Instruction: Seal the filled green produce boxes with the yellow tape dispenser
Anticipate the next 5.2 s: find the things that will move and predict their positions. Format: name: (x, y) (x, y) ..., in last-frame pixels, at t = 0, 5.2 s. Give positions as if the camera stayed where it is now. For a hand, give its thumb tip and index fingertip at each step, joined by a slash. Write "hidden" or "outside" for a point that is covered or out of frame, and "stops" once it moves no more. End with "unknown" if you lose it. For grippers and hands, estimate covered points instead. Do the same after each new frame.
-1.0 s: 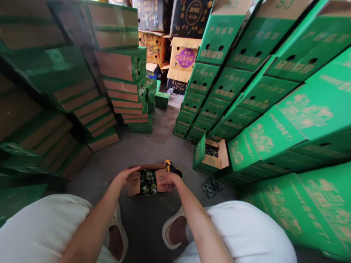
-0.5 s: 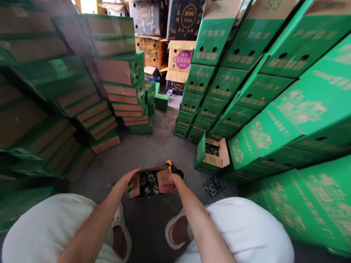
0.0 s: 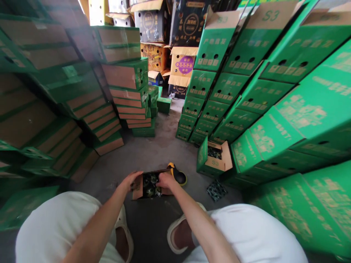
yellow tape dispenser: (177, 174) (146, 179)
right hand: (156, 186)/(158, 184) (142, 177)/(145, 178)

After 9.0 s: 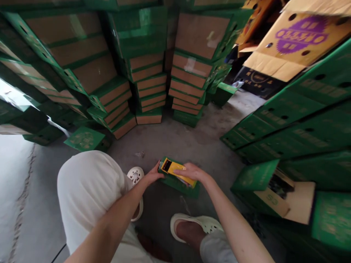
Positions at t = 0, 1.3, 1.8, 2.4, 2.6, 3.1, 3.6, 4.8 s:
yellow tape dispenser: (179, 173) (182, 176) (194, 182) (202, 187) (208, 192) (213, 191) (222, 198) (216, 200)
right hand: (174, 170)/(183, 179) (176, 173)/(186, 181) (185, 180)/(195, 188) (195, 189)/(202, 193) (202, 193)/(209, 197) (209, 195)/(218, 199) (213, 199)/(222, 204) (208, 197)/(214, 198)

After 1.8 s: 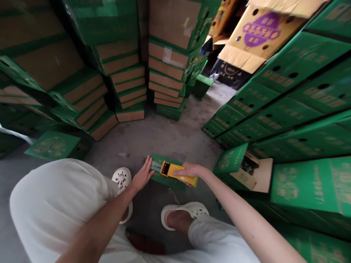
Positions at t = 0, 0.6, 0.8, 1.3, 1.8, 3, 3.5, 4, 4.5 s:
green produce box: (166, 174) (168, 173) (168, 174) (166, 173) (167, 175) (168, 176) (166, 167) (170, 168) (170, 168)
yellow tape dispenser: (179, 174) (186, 177) (192, 181) (196, 179) (204, 185) (199, 185) (204, 164) (194, 172) (191, 173)
left hand: (153, 172)/(151, 158) (162, 186)/(165, 160) (162, 187)/(166, 161) (173, 189)/(176, 167) (175, 192)/(180, 170) (177, 192)/(184, 171) (181, 171)/(171, 152) (180, 157)/(179, 159) (171, 155)/(169, 152)
right hand: (170, 174)/(180, 179) (179, 180)/(186, 183) (186, 183)/(193, 185) (192, 184)/(201, 186) (196, 187)/(205, 190) (193, 184)/(198, 184) (202, 166)/(209, 170) (199, 171)/(198, 177) (196, 177)/(194, 182)

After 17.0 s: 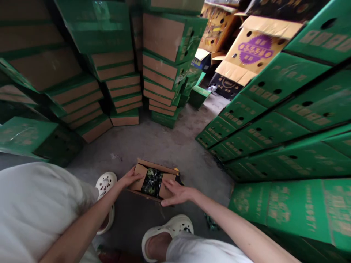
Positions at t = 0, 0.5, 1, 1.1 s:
left hand: (144, 175)/(142, 166) (137, 171)/(139, 165) (140, 178)/(137, 163) (140, 179)/(137, 163)
right hand: (162, 204)/(162, 182) (160, 187)/(164, 185) (162, 173)/(156, 165) (162, 174)/(156, 166)

